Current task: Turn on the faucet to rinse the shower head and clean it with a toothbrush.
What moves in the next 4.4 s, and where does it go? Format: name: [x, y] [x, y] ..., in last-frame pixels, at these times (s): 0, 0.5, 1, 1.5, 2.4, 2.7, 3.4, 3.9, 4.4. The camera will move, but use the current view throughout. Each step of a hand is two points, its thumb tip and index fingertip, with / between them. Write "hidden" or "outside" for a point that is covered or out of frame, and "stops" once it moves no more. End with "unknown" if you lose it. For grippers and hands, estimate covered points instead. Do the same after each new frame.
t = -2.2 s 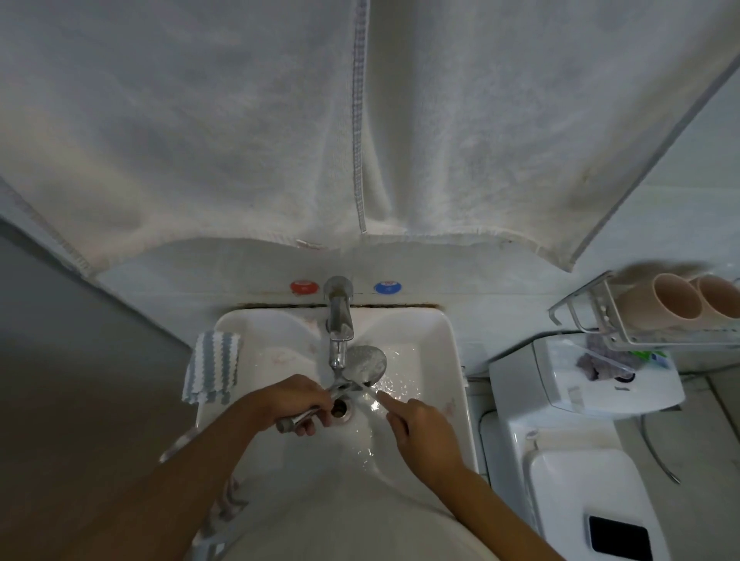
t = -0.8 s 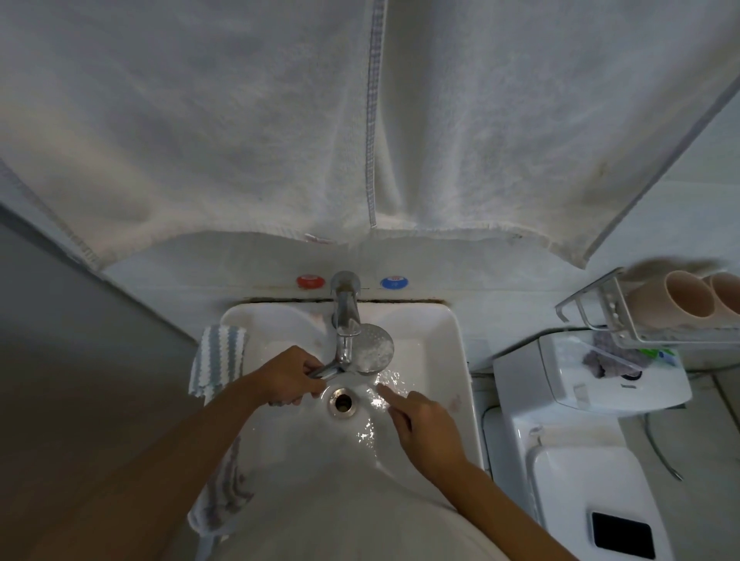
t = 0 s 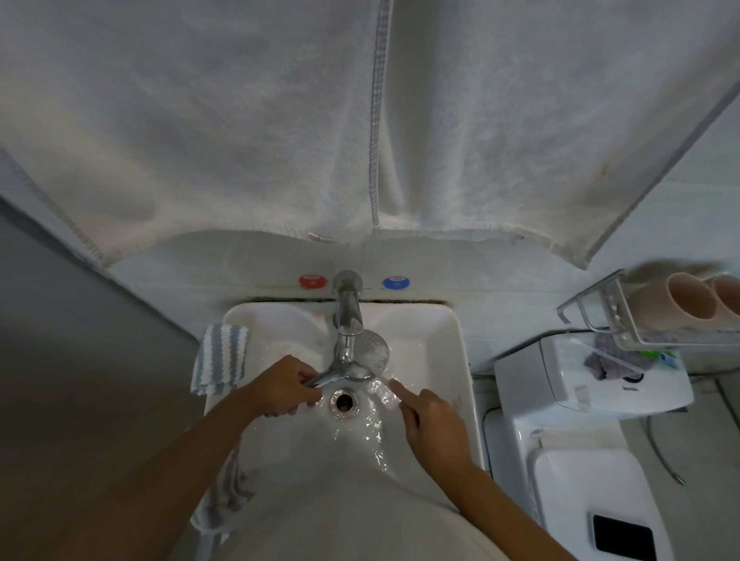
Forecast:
chrome handheld shower head: [347, 368] [341, 372] [339, 373] [339, 376] [325, 370] [319, 371] [322, 374] [321, 376] [319, 381]
white toothbrush: [386, 382] [375, 392] [375, 398] [384, 379] [379, 384] [371, 391] [368, 394] [373, 390] [381, 382]
left hand: [316, 395]/[310, 402] [312, 399]/[310, 406] [309, 403]/[306, 408] [309, 407]/[304, 415] [300, 401]/[296, 411] [293, 403]/[288, 414] [294, 407]/[291, 417] [292, 410]/[288, 421] [291, 416]/[286, 426]
right hand: [402, 405]/[388, 380] [397, 412]/[379, 388] [395, 414]/[377, 392] [401, 410]/[388, 383] [398, 408]/[382, 384] [393, 410]/[375, 387] [391, 413]/[372, 390] [395, 411]/[378, 387] [400, 406]/[387, 381]

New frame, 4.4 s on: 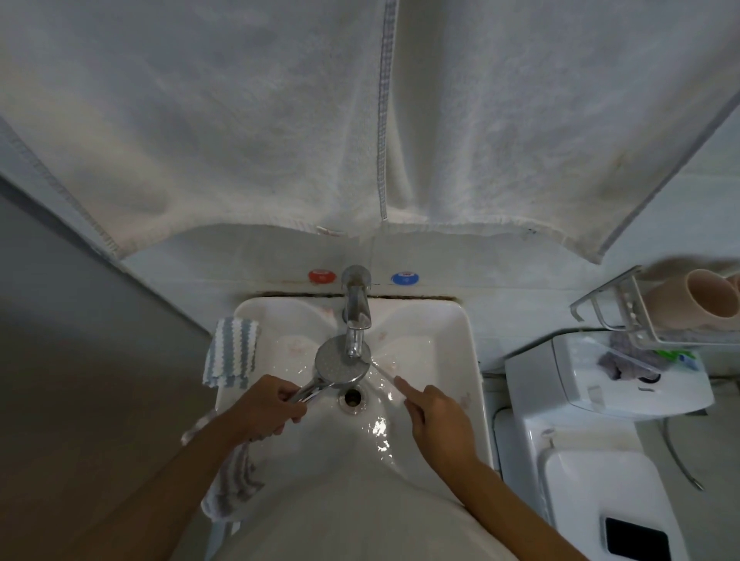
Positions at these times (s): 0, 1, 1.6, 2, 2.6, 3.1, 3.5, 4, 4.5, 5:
chrome handheld shower head: [327, 375] [335, 384] [358, 369] [371, 363] [375, 353] [374, 355] [372, 356] [369, 361] [359, 387] [359, 387]
white toothbrush: [390, 377] [393, 377] [392, 377] [386, 383] [381, 383] [379, 386] [399, 369] [392, 376] [391, 372] [376, 385]
left hand: [299, 409]/[295, 418] [305, 417]/[296, 423] [339, 375]/[332, 399] [337, 352]/[350, 382] [338, 343]/[353, 375] [338, 345]/[352, 374] [338, 361]/[344, 380] [345, 387]/[339, 392] [328, 418]/[323, 413] [331, 420]/[321, 419]
right hand: [408, 402]/[395, 376] [412, 400]/[399, 374] [408, 400]/[397, 373] [403, 406]/[391, 381] [401, 406]/[387, 380] [400, 408]/[386, 383] [416, 396]/[406, 368] [411, 399]/[399, 374] [406, 397]/[395, 373] [394, 403]/[379, 381]

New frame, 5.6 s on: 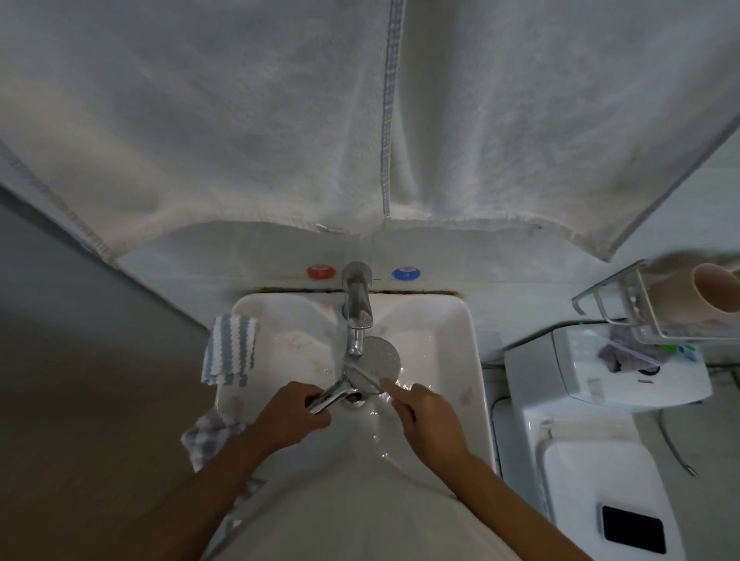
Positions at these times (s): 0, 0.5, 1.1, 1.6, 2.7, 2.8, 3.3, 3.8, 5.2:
chrome handheld shower head: [354, 382] [352, 376] [349, 370] [345, 371] [341, 371] [344, 373] [353, 386] [341, 385] [329, 382]
white toothbrush: [376, 382] [385, 376] [386, 376] [383, 388] [388, 385] [388, 386] [392, 375] [396, 395] [386, 383]
left hand: [326, 415]/[317, 415] [328, 413]/[320, 416] [327, 408]/[319, 412] [325, 408]/[315, 414] [321, 408]/[312, 412] [323, 411]/[313, 415] [326, 422]/[316, 427] [318, 424]/[306, 432] [317, 420]/[308, 440]
right hand: [396, 399]/[381, 376] [403, 397]/[388, 373] [407, 400]/[391, 376] [408, 406]/[389, 383] [409, 405]/[392, 382] [409, 404]/[392, 381] [409, 398]/[398, 372] [420, 417]/[404, 392] [407, 401]/[394, 376]

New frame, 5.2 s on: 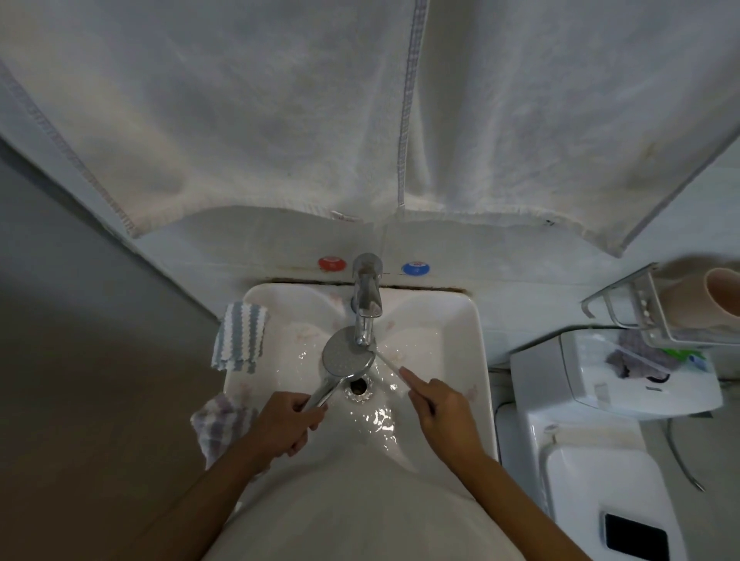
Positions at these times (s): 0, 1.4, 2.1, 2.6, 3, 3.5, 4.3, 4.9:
chrome handheld shower head: [336, 371] [337, 375] [338, 377] [345, 386] [348, 388] [347, 391] [359, 390] [350, 403]
white toothbrush: [394, 367] [387, 393] [428, 391] stops
left hand: [323, 407]/[313, 426] [318, 417]/[313, 424] [322, 422]/[316, 429] [334, 426]/[323, 434] [338, 428]/[326, 434] [336, 429]/[325, 436] [352, 374]/[342, 409] [362, 336]/[351, 346]
right hand: [412, 392]/[401, 367] [407, 406]/[393, 390] [442, 407]/[439, 410] [368, 277]/[351, 300] [369, 282]/[353, 297] [369, 282]/[354, 295] [370, 345]/[373, 343] [378, 346]/[367, 357]

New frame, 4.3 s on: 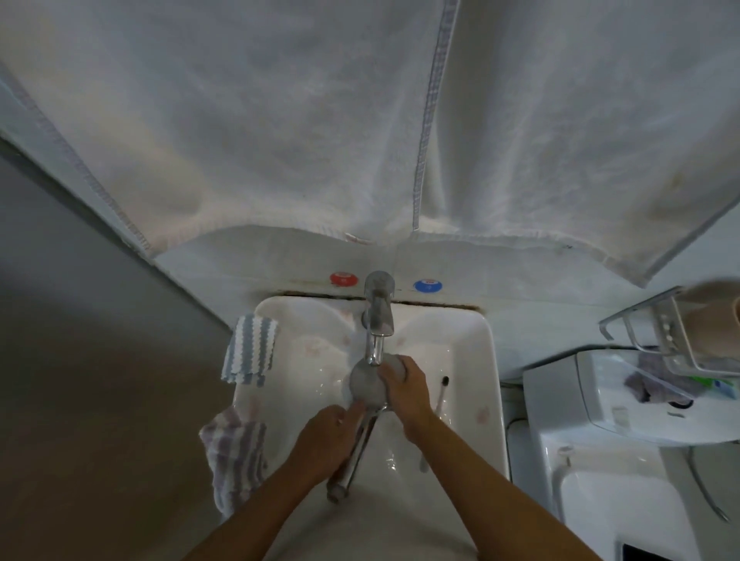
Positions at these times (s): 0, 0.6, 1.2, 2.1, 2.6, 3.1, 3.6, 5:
chrome handheld shower head: [368, 409] [359, 422] [362, 417] [363, 409] [354, 409] [364, 421] [389, 422] [453, 408]
left hand: [362, 393]/[350, 429] [373, 353]/[361, 362] [369, 363]/[354, 367] [357, 361]/[373, 378] [356, 412]/[356, 433] [372, 440]/[364, 445] [403, 426]/[398, 444] [345, 449]/[358, 458]
right hand: [380, 363]/[383, 361] [388, 364]/[377, 374] [376, 358]/[380, 362] [391, 358]/[381, 363] [412, 324]/[394, 350] [410, 351]/[394, 393] [407, 427]/[371, 457] [441, 427]/[443, 438]

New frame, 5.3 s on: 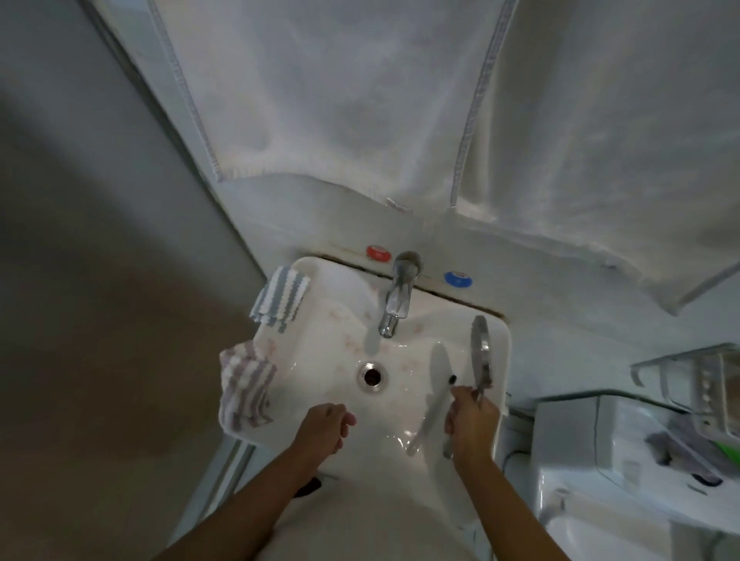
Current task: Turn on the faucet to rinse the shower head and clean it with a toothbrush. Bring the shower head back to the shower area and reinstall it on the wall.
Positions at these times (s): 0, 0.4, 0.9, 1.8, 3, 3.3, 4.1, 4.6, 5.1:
chrome handheld shower head: [481, 378] [489, 374] [481, 442] outside hidden hidden hidden hidden outside
left hand: [340, 409]/[353, 426] [335, 407]/[339, 426] [373, 388]/[364, 414] outside outside outside unknown
right hand: [453, 392]/[456, 403] [461, 388]/[467, 404] [465, 451]/[452, 472] outside outside unknown

